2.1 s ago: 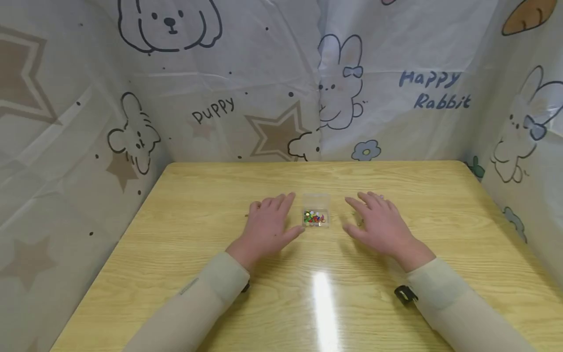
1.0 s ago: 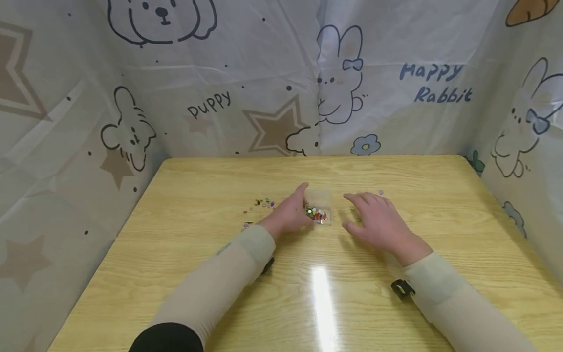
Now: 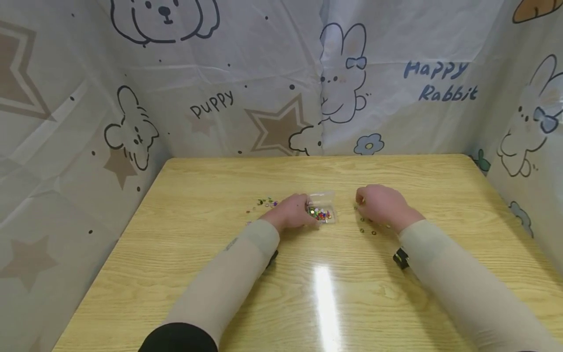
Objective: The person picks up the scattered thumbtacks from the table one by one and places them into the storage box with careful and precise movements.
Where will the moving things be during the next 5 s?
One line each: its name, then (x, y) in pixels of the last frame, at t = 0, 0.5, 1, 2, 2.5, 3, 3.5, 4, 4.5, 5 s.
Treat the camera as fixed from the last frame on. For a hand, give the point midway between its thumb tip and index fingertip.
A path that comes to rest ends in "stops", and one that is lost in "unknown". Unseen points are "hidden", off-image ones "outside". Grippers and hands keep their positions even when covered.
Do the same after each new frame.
small gold thumbtack: (358, 203) (356, 205) (355, 205) (331, 213) hidden hidden hidden hidden hidden hidden
small metallic thumbtack: hidden hidden hidden hidden (362, 201) (360, 202) (346, 207) (330, 210) (328, 213) hidden
right hand: (351, 203) (350, 206) (350, 206) (329, 212) (350, 197) (354, 201) (339, 205) (324, 208) (323, 211) (334, 203)

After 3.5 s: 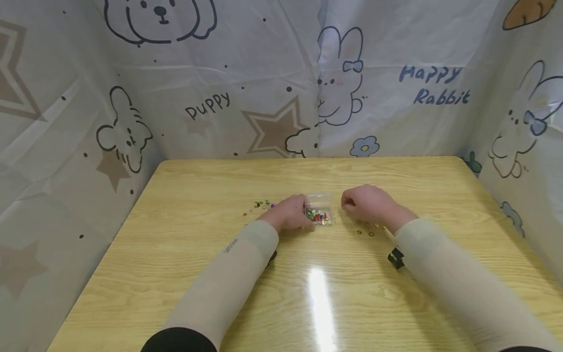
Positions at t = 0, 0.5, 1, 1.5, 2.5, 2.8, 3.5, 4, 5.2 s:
small metallic thumbtack: (344, 208) (328, 212) (326, 215) hidden hidden hidden hidden hidden hidden
small metallic thumbtack: hidden hidden hidden hidden (359, 219) (349, 216) (325, 211) (323, 212) hidden
right hand: (336, 206) (322, 210) (321, 212) (331, 204) (352, 216) (341, 214) (319, 207) (317, 206) (353, 226)

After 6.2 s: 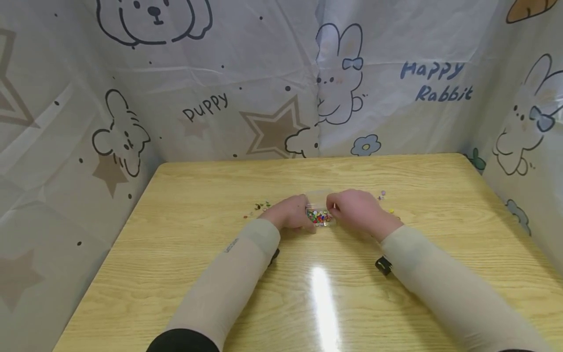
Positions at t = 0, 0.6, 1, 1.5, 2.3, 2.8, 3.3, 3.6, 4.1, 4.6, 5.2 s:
small gold thumbtack: hidden hidden hidden (362, 207) (346, 211) (328, 216) hidden hidden hidden hidden hidden
small colored thumbtack: (364, 198) (364, 198) (364, 198) (364, 198) (364, 198) (364, 198) (364, 198) (364, 198) (364, 198) (355, 207) (328, 218)
right hand: (323, 209) (323, 208) (346, 194) (355, 207) (339, 211) (323, 215) (324, 208) (342, 195) (353, 200) (354, 207) (327, 215)

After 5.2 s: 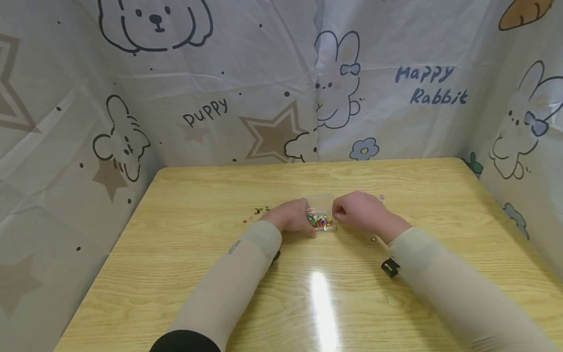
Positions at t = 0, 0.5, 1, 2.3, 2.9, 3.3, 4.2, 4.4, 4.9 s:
small colored thumbtack: hidden hidden hidden (353, 203) (332, 216) (327, 222) hidden hidden hidden
right hand: (329, 215) (322, 219) (341, 191) (345, 203) (326, 216) (323, 219) (365, 193) (360, 197) (359, 200)

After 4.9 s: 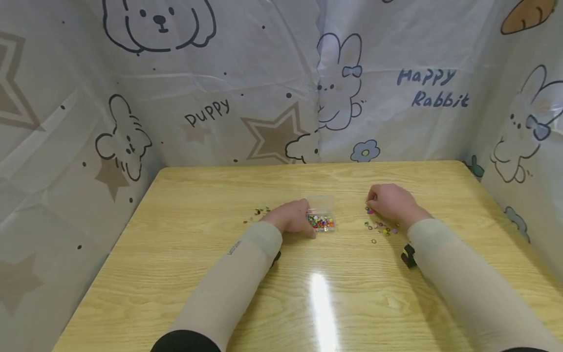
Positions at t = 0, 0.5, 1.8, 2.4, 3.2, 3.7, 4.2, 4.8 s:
small red thumbtack: (368, 203) (345, 215) hidden hidden hidden hidden hidden hidden
small orange thumbtack: (367, 208) (367, 208) (367, 208) (364, 214) (337, 221) (332, 224) hidden hidden
right hand: (359, 202) (338, 214) (358, 206) (356, 213) (330, 216) (326, 219) (365, 202) (360, 213)

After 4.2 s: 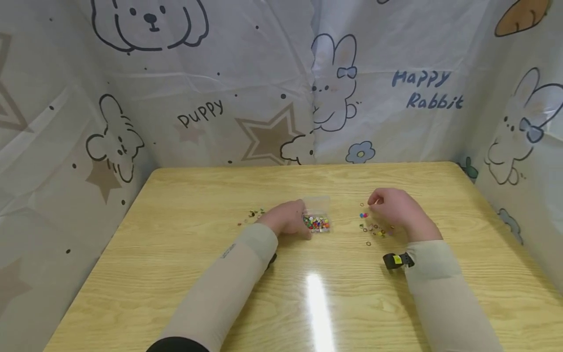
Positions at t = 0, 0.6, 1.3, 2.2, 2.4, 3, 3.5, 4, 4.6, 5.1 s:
small blue thumbtack: (362, 215) (362, 216) (332, 222) hidden hidden hidden hidden hidden hidden hidden
small pink thumbtack: (365, 215) hidden hidden hidden hidden (365, 214) (363, 216) (338, 217) (329, 225) hidden
right hand: (360, 204) (355, 215) (326, 219) (329, 211) (344, 202) (359, 212) (356, 213) (332, 214) (324, 220) (358, 197)

